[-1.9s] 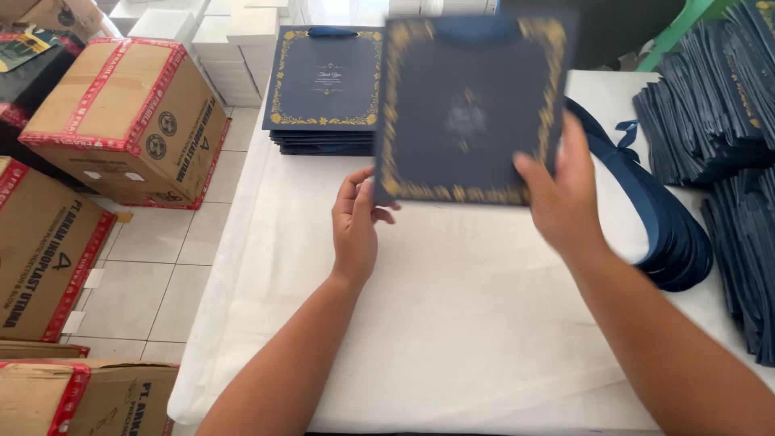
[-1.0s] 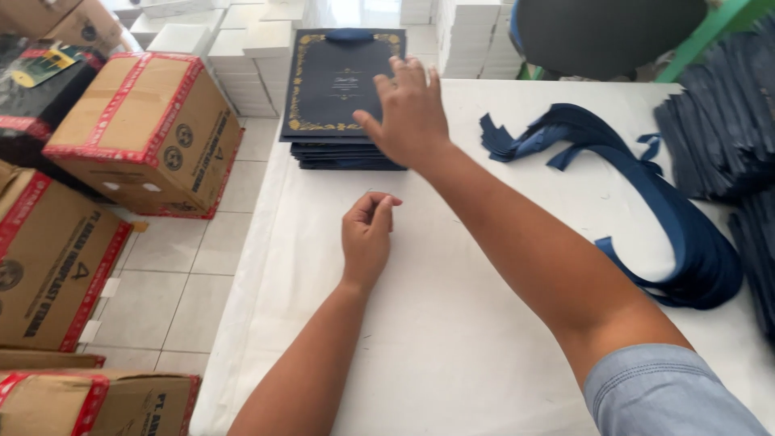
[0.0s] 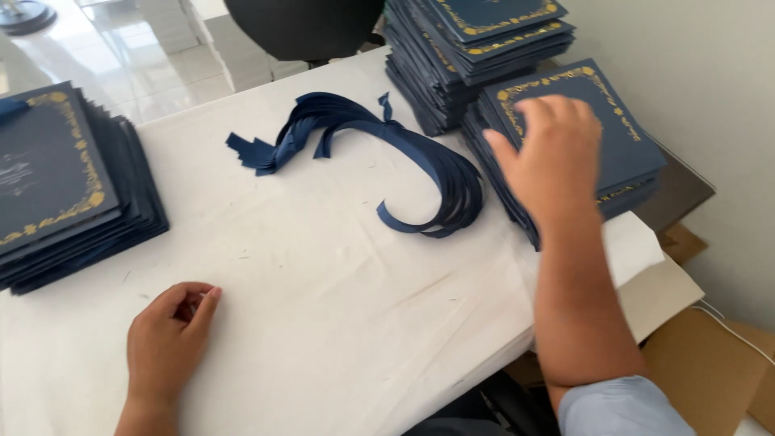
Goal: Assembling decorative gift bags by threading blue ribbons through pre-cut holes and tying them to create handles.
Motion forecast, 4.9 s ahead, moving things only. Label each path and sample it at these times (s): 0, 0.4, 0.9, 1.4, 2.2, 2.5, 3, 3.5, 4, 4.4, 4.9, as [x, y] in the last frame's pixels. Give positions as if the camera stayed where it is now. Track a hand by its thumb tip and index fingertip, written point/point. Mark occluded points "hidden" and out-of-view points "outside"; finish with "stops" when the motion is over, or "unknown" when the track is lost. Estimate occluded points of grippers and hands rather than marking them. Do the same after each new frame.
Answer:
navy gift bag with gold border: [579, 133] [580, 128] [332, 125] [286, 295] [309, 315] stops
single blue satin ribbon: hidden hidden hidden hidden [383, 213] [414, 187] [412, 137] [416, 132] [343, 190] [332, 213] [350, 297]
left hand: [212, 295]/[213, 302] [215, 294]/[217, 301] [184, 287]/[206, 277] [234, 302]/[202, 251] [323, 285]/[317, 249] [340, 193]/[344, 170] [379, 146]/[389, 124] [378, 141]/[387, 122] [286, 141]/[358, 174] [209, 255]/[200, 285] [271, 294]/[287, 259]
right hand: [491, 131]/[518, 109] [562, 158]/[562, 137] [448, 118]/[442, 99] [353, 222]/[375, 215] [363, 221]/[383, 200] [392, 157]/[417, 143] [419, 135]/[427, 143] [432, 130]/[439, 139] [336, 192]/[340, 190] [387, 220]/[369, 199] [327, 299]/[310, 210]

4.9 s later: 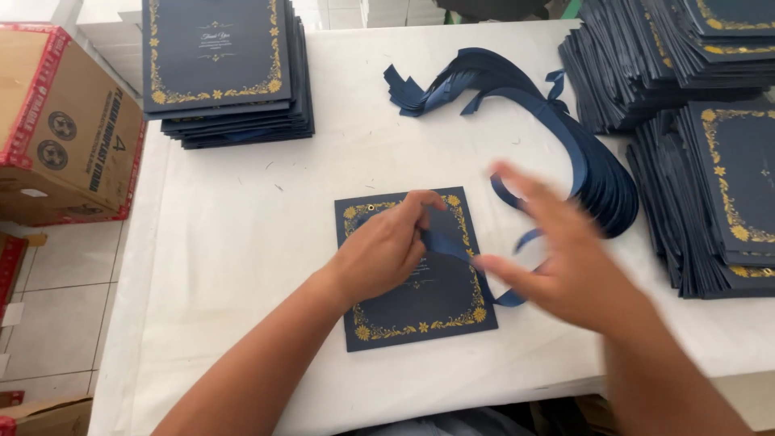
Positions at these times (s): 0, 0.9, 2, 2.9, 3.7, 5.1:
single blue satin ribbon: [487, 269] [519, 203] [538, 217] stops
left hand: [411, 235]/[437, 208] [421, 212]/[421, 180] [419, 212]/[429, 211] [420, 222]/[425, 213] [423, 223]/[427, 216] [428, 215]/[430, 209]
right hand: [481, 263]/[493, 169] [428, 215]/[415, 175] [432, 215]/[434, 208] [435, 221]/[432, 223] [435, 222]/[429, 217] [436, 214]/[434, 212]

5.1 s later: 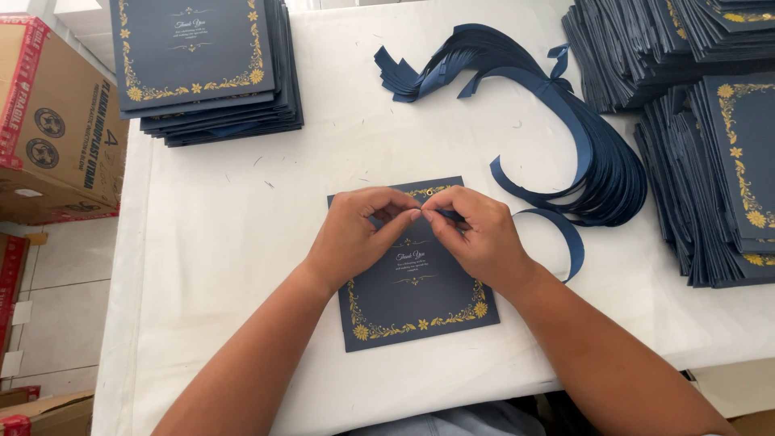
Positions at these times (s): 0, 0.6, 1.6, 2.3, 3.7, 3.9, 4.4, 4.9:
navy gift bag with gold border: [411, 263] [411, 263] [427, 299] [429, 300] [434, 304] [434, 314] [425, 308] [434, 307]
single blue satin ribbon: [540, 212] [542, 212] [544, 215] [545, 215] [545, 218] [524, 277] [456, 233] [456, 248]
left hand: [418, 213]/[420, 206] [419, 202]/[422, 202] [382, 225]/[402, 224] [400, 233]/[406, 219] [400, 229]/[407, 211] [395, 224]/[403, 208] [334, 174]/[329, 145] [425, 255]/[420, 219]
right hand: [427, 211]/[424, 209] [426, 202]/[426, 199] [419, 211]/[419, 213] [416, 222]/[420, 222] [425, 199]/[413, 181] [421, 218]/[416, 209] [419, 210]/[431, 184] [474, 267]/[458, 236]

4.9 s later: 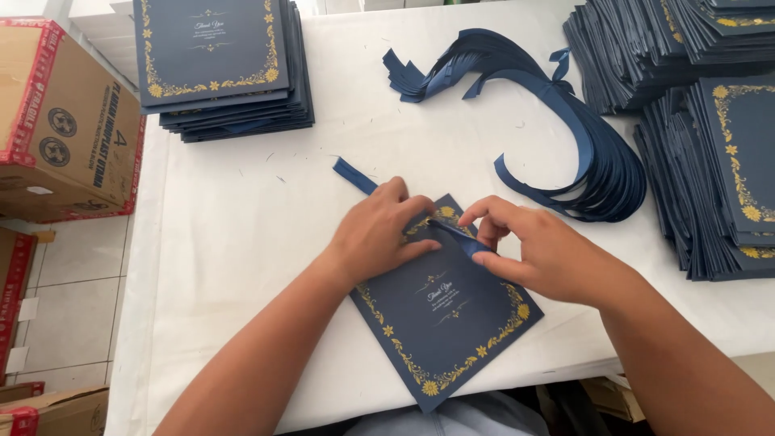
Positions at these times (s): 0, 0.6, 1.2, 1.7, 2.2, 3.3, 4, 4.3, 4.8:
navy gift bag with gold border: [442, 297] [435, 326] [477, 305] [474, 318] stops
single blue satin ribbon: [464, 240] [411, 187] [358, 240] [362, 285] [353, 251] [434, 237] stops
left hand: [434, 247]/[429, 212] [431, 199]/[426, 205] [276, 200]/[283, 244] [287, 299]/[263, 326] [236, 253]/[223, 257] [404, 302]/[390, 252] [407, 301]/[406, 290] [402, 295]/[404, 296] [405, 295]/[406, 290]
right hand: [482, 257]/[466, 227] [450, 168]/[451, 178] [440, 246]/[429, 208] [401, 288]/[395, 262] [422, 242]/[411, 227] [407, 290]/[411, 277] [420, 294]/[413, 285] [417, 292]/[413, 287] [420, 286]/[422, 284]

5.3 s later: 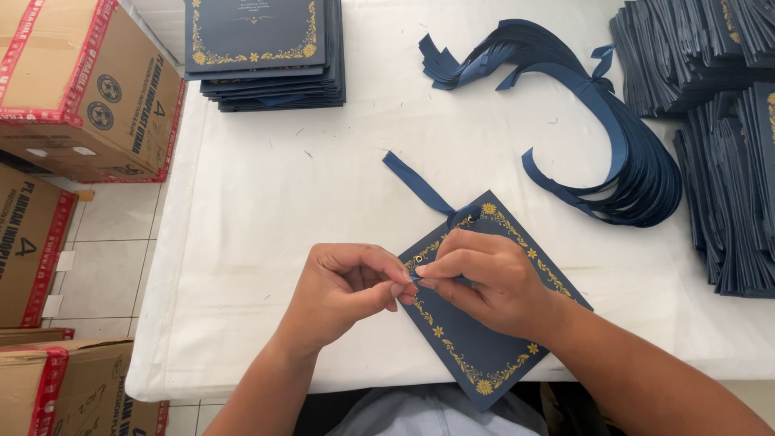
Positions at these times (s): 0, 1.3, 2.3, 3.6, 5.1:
navy gift bag with gold border: [488, 298] [488, 300] [483, 303] [485, 304] [454, 301]
single blue satin ribbon: [454, 217] [454, 218] [451, 225] [419, 265] [424, 238]
left hand: [406, 290]/[408, 283] [425, 250]/[420, 229] [397, 267]/[413, 268] [359, 204]/[365, 186] [377, 209]/[371, 221]
right hand: [424, 273]/[419, 275] [434, 244]/[432, 243] [429, 268]/[431, 271] [417, 257]/[424, 258] [436, 169]/[446, 180]

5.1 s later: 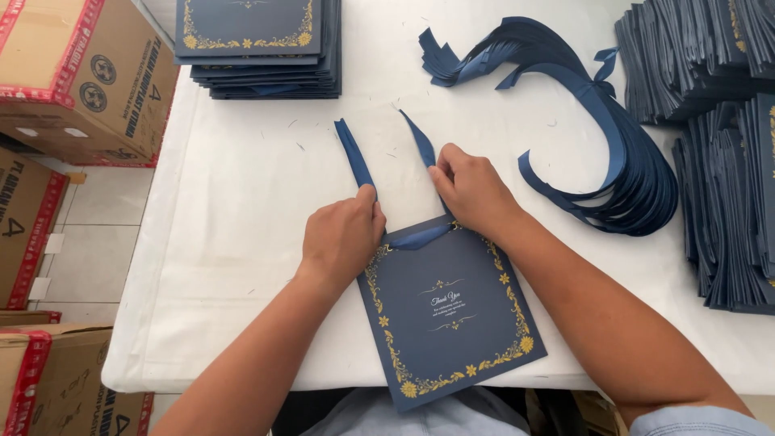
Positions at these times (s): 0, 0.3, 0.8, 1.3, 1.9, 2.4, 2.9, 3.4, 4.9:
navy gift bag with gold border: [447, 304] [444, 310] [436, 303] [434, 303] [433, 304] [434, 303] [434, 303] [434, 303] [430, 235]
single blue satin ribbon: [419, 239] [419, 242] [405, 237] [401, 238] [401, 240] [403, 239] [403, 240] [402, 240] [388, 154]
left hand: [372, 207]/[366, 219] [361, 148]/[334, 162] [379, 124]/[380, 135] [382, 132]/[384, 131] [387, 131]/[382, 131] [379, 154]/[388, 136] [396, 165]/[393, 156] [383, 135]/[383, 137] [379, 162]/[372, 78]
right hand: [435, 168]/[445, 180] [420, 168]/[438, 168] [403, 142]/[414, 124] [396, 139]/[398, 153] [397, 140]/[395, 145] [391, 145]/[386, 151] [382, 160]/[380, 166] [394, 147]/[386, 153] [393, 161]/[398, 169]

